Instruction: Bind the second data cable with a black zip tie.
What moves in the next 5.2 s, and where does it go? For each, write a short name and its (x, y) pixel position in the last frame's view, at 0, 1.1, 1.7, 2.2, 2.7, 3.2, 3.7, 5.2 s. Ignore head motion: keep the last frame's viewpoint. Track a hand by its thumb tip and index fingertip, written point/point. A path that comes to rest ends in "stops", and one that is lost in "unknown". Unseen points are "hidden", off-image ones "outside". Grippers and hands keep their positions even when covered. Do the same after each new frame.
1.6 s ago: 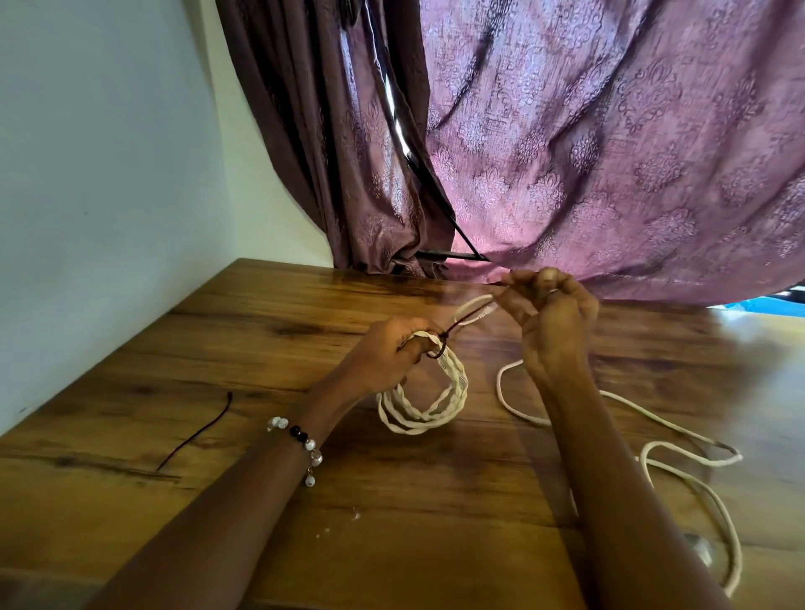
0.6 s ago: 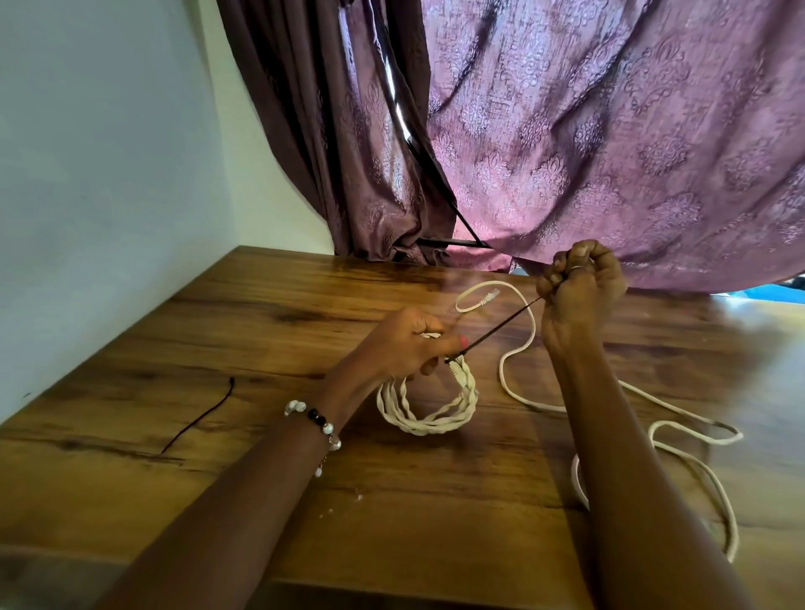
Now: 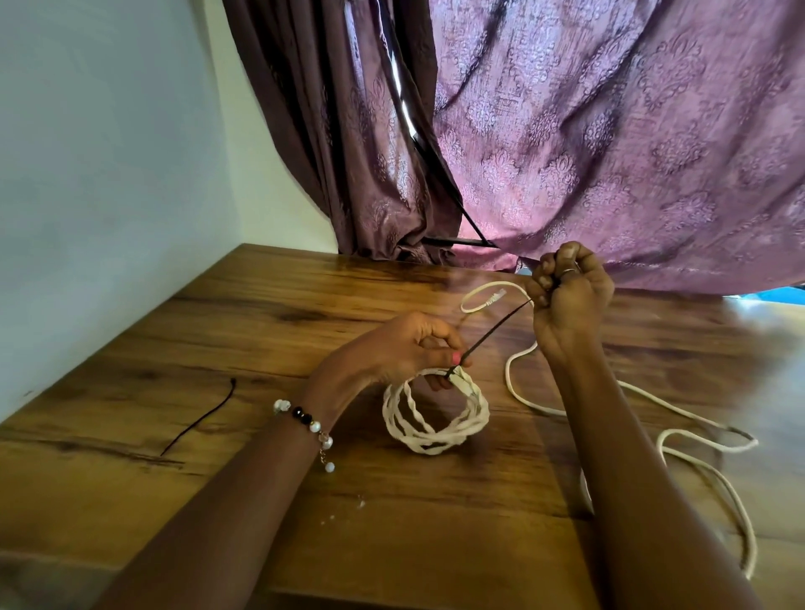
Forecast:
coiled twisted white cable: (435, 410) (445, 413) (434, 381) (431, 383) (457, 400) (416, 356) (412, 357) (438, 376)
black zip tie: (488, 335) (500, 328) (452, 314) (490, 266) (500, 244) (445, 288) (455, 323) (459, 323)
left hand: (460, 357)/(465, 361) (475, 356)/(462, 363) (441, 330)/(436, 337) (437, 328)/(432, 336) (468, 343)/(458, 349) (409, 309)/(409, 315) (422, 318)/(408, 308) (445, 343)/(448, 328)
right hand: (550, 262)/(559, 256) (573, 261)/(577, 254) (461, 283)/(456, 271) (477, 266)/(445, 273) (482, 262)/(458, 276) (429, 299)/(410, 311) (435, 347)/(421, 325) (478, 316)/(471, 307)

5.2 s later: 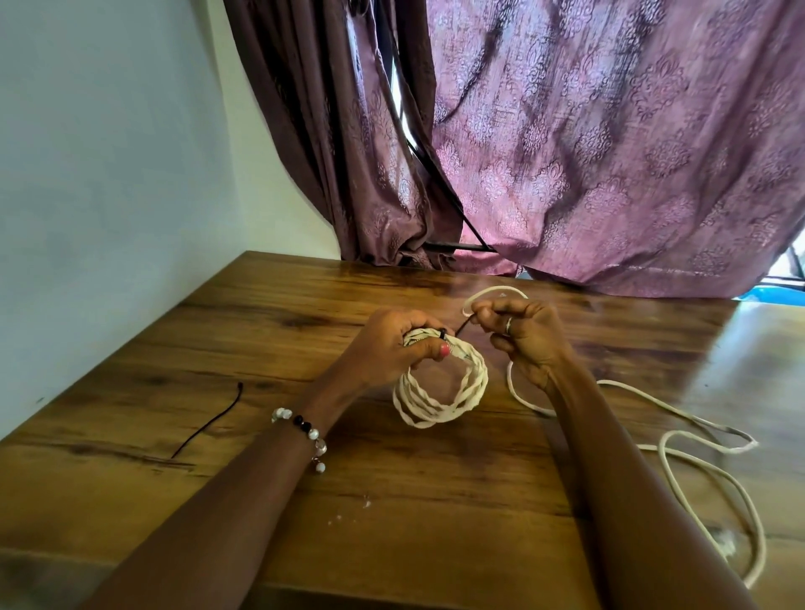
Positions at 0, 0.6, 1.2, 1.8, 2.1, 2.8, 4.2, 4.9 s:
coiled twisted white cable: (440, 379) (438, 372) (411, 364) (420, 355) (428, 354) (428, 366) (429, 369) (426, 358)
black zip tie: (460, 327) (448, 317) (411, 318) (409, 335) (421, 315) (428, 325) (440, 316) (423, 310)
left hand: (447, 347)/(450, 332) (445, 340)/(446, 325) (418, 329)/(416, 321) (424, 328)/(422, 304) (431, 324)/(433, 307) (436, 337)/(441, 321) (435, 333)/(436, 335) (427, 317)/(430, 317)
right hand: (479, 319)/(472, 311) (458, 311)/(463, 293) (425, 346)/(420, 329) (457, 344)/(441, 336) (434, 354)/(423, 352) (434, 351)/(431, 343) (448, 312)/(446, 313) (433, 318)/(427, 312)

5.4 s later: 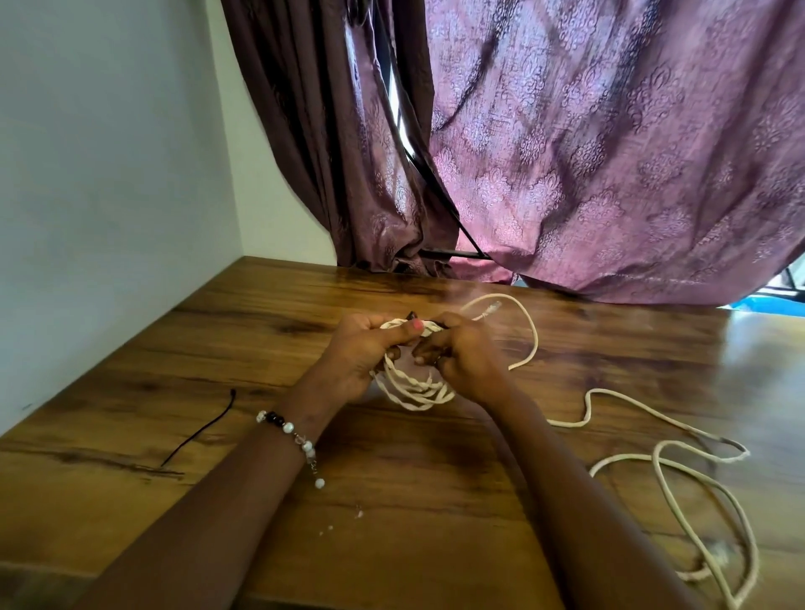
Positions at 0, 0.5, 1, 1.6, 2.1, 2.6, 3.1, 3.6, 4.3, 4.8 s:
coiled twisted white cable: (416, 369) (414, 365) (436, 388) (435, 388) (421, 380) (434, 373) (435, 372) (439, 370) (435, 377) (432, 374)
black zip tie: (414, 318) (412, 314) (451, 329) (437, 336) (419, 335) (417, 339) (426, 328) stops
left hand: (421, 326)/(421, 334) (415, 324)/(414, 329) (442, 344)/(434, 362) (441, 337)/(444, 362) (420, 331)/(430, 346) (432, 340)/(418, 356) (437, 339)/(439, 325) (446, 336)/(440, 314) (437, 340)/(441, 323) (434, 335)/(443, 321)
right hand: (427, 358)/(416, 354) (440, 306)/(440, 302) (457, 317)/(459, 318) (442, 329)/(432, 326) (421, 352)/(409, 344) (440, 322)/(430, 314) (449, 354)/(435, 348) (448, 347)/(437, 335) (457, 350)/(443, 342) (453, 340)/(440, 337)

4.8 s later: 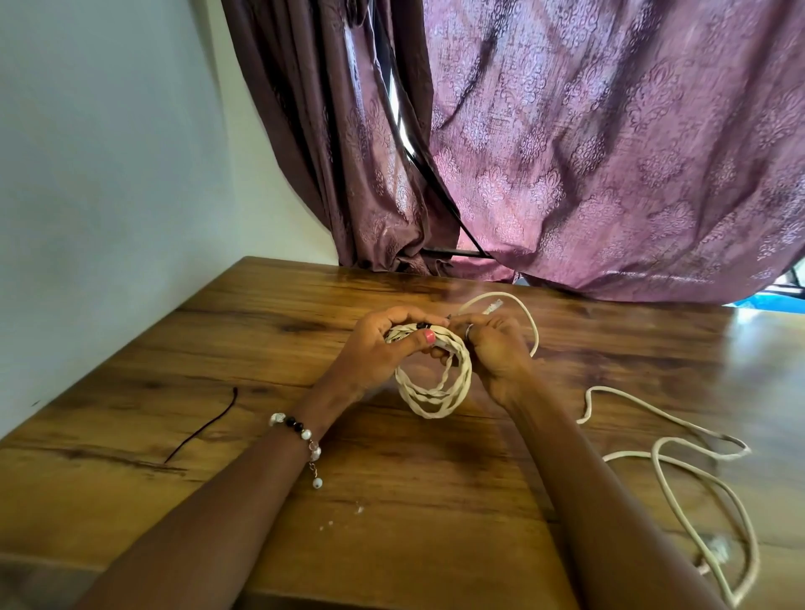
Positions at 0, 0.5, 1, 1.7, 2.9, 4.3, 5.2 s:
left hand: (433, 333)/(442, 318) (444, 342)/(452, 324) (441, 333)/(439, 326) (431, 340)/(421, 320) (437, 346)/(422, 328) (441, 341)/(427, 327) (440, 347)/(425, 317)
right hand: (452, 338)/(439, 334) (464, 331)/(450, 337) (449, 316)/(447, 329) (441, 324)/(437, 310) (444, 315)/(443, 314) (463, 325)/(443, 325) (444, 332)/(468, 306)

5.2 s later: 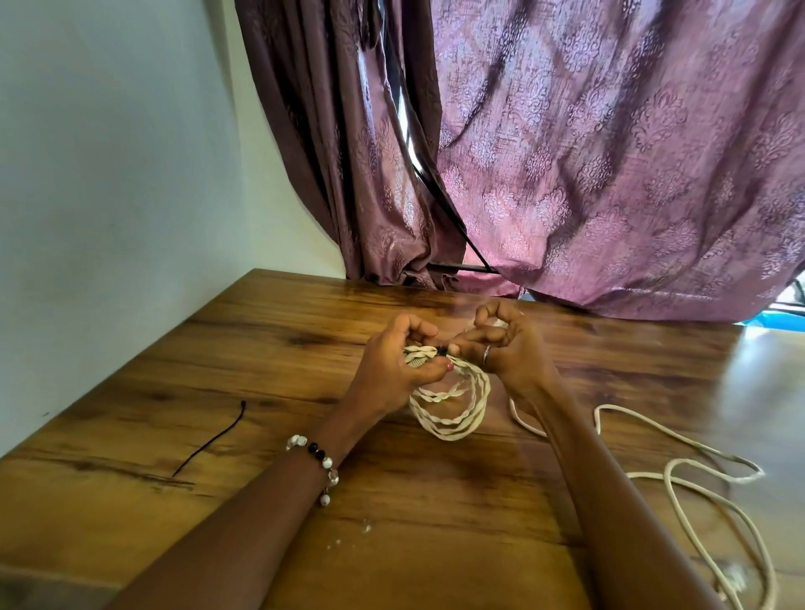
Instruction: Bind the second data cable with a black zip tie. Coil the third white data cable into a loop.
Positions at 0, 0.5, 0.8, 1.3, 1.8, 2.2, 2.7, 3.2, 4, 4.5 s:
coiled twisted white cable: (448, 392) (438, 393) (445, 389) (437, 380) (437, 380) (442, 380) (442, 378) (443, 362) outside outside
black zip tie: (441, 351) (423, 356) (434, 347) (429, 339) (431, 340) (431, 344) (430, 342) (438, 326) outside outside
left hand: (449, 363)/(433, 332) (431, 369)/(427, 351) (447, 353)/(443, 343) (436, 348)/(428, 338) (440, 351)/(432, 333) (441, 360)/(439, 331) (445, 355)/(432, 320) (436, 345)/(420, 319) outside (777, 458)/outside
right hand: (453, 348)/(477, 323) (430, 348)/(436, 326) (443, 342)/(448, 326) (444, 361)/(439, 337) (440, 357)/(438, 332) (441, 352)/(435, 331) (440, 358)/(439, 323) (450, 338)/(458, 313) outside outside

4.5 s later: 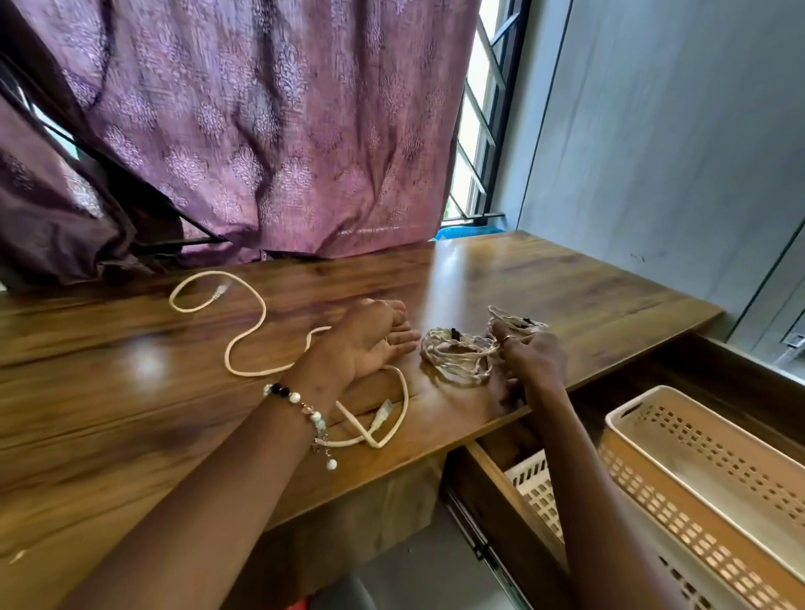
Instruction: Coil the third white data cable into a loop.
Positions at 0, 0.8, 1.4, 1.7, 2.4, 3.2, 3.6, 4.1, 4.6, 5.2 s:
smooth white data cable: (314, 358) (278, 377) (148, 285) (149, 294) (174, 289) (126, 266) (57, 286) (182, 338) (141, 367) (111, 297)
left hand: (399, 324)/(410, 312) (242, 316)/(254, 318) (151, 302)/(162, 308) (88, 282)/(109, 294) (179, 371)/(188, 315) (31, 272)/(34, 325) (62, 287)/(53, 341) outside (67, 322)/(87, 326) outside/(21, 311)
right hand: (488, 314)/(501, 355) (309, 360)/(292, 362) (182, 249)/(196, 189) (197, 266)/(202, 235) (183, 248)/(169, 252) (124, 319)/(139, 274) (147, 304)/(141, 243) (151, 347)/(136, 337) (58, 375)/(90, 357) (128, 310)/(156, 309)

